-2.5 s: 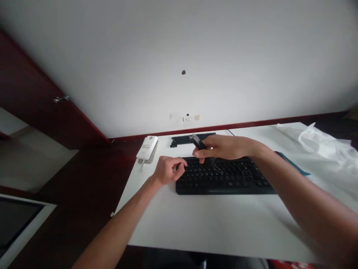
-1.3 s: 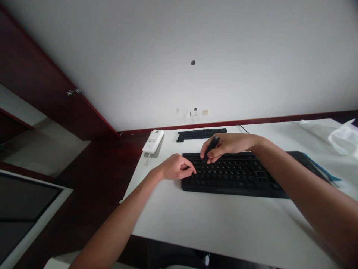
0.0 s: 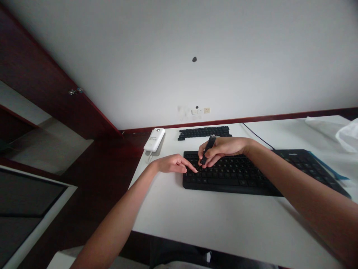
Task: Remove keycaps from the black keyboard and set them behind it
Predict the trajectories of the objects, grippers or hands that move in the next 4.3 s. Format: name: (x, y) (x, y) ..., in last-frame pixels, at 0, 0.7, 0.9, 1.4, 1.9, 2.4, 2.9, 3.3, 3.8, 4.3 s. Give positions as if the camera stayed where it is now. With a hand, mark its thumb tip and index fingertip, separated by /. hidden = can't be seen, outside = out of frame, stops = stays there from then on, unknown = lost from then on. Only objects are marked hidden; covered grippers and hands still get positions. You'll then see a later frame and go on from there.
black keycap puller tool: (209, 146) (193, 151) (193, 153) (189, 161) (187, 158) (189, 159) (189, 152) (187, 157) (186, 159) (190, 154)
left hand: (189, 174)/(196, 175) (186, 148)/(182, 156) (186, 148)/(183, 155) (186, 149)/(186, 156) (186, 150)/(185, 156) (187, 149)/(183, 156) (187, 148)/(182, 156) (187, 148)/(184, 156) (187, 148)/(186, 156) (186, 147)/(183, 154)
right hand: (205, 158)/(201, 160) (188, 166)/(187, 167) (188, 167)/(186, 167) (184, 172)/(186, 174) (184, 169)/(190, 173) (188, 169)/(192, 172) stops

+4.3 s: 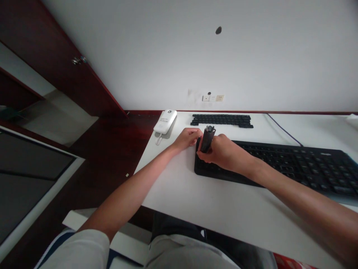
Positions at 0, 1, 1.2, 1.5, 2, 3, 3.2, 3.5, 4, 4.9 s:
black keycap puller tool: (207, 140) (216, 130) (222, 132) (224, 139) (224, 149) (223, 148) (227, 138) (239, 133) (245, 138) (239, 142)
left hand: (204, 133)/(198, 140) (205, 136)/(201, 143) (205, 136)/(202, 143) (204, 136)/(203, 143) (204, 136)/(203, 143) (204, 136)/(203, 143) (205, 138)/(204, 145) (205, 139)/(205, 146) (212, 152)/(205, 154) (216, 180)/(216, 163)
right hand: (202, 155)/(205, 160) (206, 148)/(209, 151) (211, 153)/(209, 152) (213, 158)/(206, 158) (216, 164)/(205, 164) (216, 164)/(205, 163) (217, 155)/(211, 155) (221, 150)/(217, 149) (227, 150)/(221, 150) (225, 156)/(218, 156)

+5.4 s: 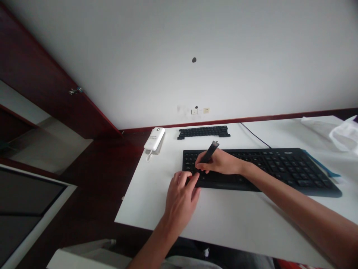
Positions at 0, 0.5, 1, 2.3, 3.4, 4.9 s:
black keycap puller tool: (209, 153) (199, 158) (210, 161) (211, 158) (219, 141) (221, 138)
left hand: (198, 188)/(202, 174) (196, 190)/(200, 175) (197, 189)/(201, 172) (197, 189)/(201, 172) (196, 174)/(200, 169) (183, 148)/(184, 145)
right hand: (197, 167)/(197, 168) (195, 170)/(193, 171) (200, 172)/(197, 172) (200, 171)/(198, 170) (205, 148)/(205, 150) (207, 146)/(207, 149)

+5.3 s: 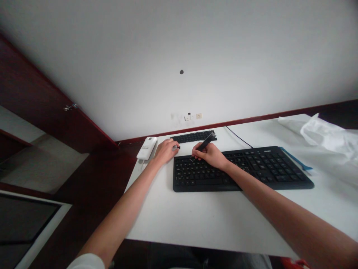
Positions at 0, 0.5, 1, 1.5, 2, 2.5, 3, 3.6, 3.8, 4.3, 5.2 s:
black keycap puller tool: (205, 143) (205, 143) (205, 143) (204, 144) (205, 143) (205, 143) (207, 144) (201, 149) (199, 151) (196, 154) (195, 160)
left hand: (178, 149)/(179, 148) (177, 147)/(178, 147) (175, 147)/(177, 146) (175, 147)/(176, 146) (176, 146)/(176, 138) (197, 184)/(189, 166) (199, 194)/(191, 175) (198, 195)/(192, 176) (198, 194)/(192, 176) (197, 194)/(192, 177) (197, 194)/(194, 178)
right hand: (192, 152)/(193, 154) (191, 152)/(192, 154) (191, 152)/(192, 154) (191, 152)/(192, 154) (191, 151)/(193, 154) (191, 150)/(193, 153) (193, 148)/(193, 153) (188, 159)/(191, 163) (189, 163)/(191, 166) (187, 166)/(189, 170) (189, 173)/(188, 174)

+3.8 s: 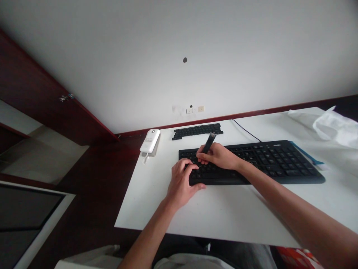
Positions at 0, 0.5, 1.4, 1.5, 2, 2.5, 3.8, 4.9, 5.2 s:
black keycap puller tool: (208, 144) (205, 147) (204, 154) (207, 153) (212, 151) (217, 139) (218, 137) stops
black keycap: hidden hidden hidden hidden hidden hidden (179, 146) (184, 137) (184, 137)
left hand: (205, 187)/(199, 169) (204, 186)/(199, 170) (204, 186)/(202, 172) (204, 187)/(202, 172) (204, 186)/(202, 171) (199, 176)/(197, 165) (178, 148)/(178, 146) (184, 139)/(185, 138) (184, 139)/(185, 138)
right hand: (197, 156)/(199, 160) (196, 159)/(197, 163) (198, 166)/(196, 168) (199, 166)/(197, 168) (203, 164)/(200, 166) (203, 147)/(202, 149) (204, 143)/(204, 147) stops

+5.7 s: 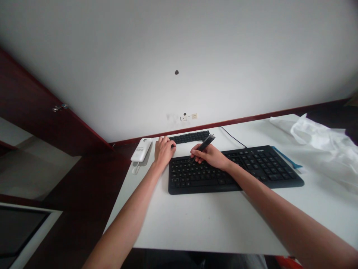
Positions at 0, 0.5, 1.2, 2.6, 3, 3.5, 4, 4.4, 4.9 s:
black keycap puller tool: (205, 144) (205, 144) (205, 144) (198, 148) (197, 148) (196, 149) (193, 152) stops
left hand: (174, 147)/(176, 146) (174, 147)/(175, 143) (183, 155)/(182, 156) (188, 182)/(191, 164) (188, 182)/(192, 165) (188, 182)/(192, 165) (184, 177)/(188, 170) (182, 177)/(188, 169) (181, 176)/(186, 168)
right hand: (191, 151)/(192, 155) (190, 151)/(192, 155) (191, 150)/(192, 155) (189, 148)/(191, 155) (188, 150)/(190, 156) (187, 149)/(190, 157) (184, 155)/(188, 162) (183, 155)/(188, 164) (182, 153)/(185, 162)

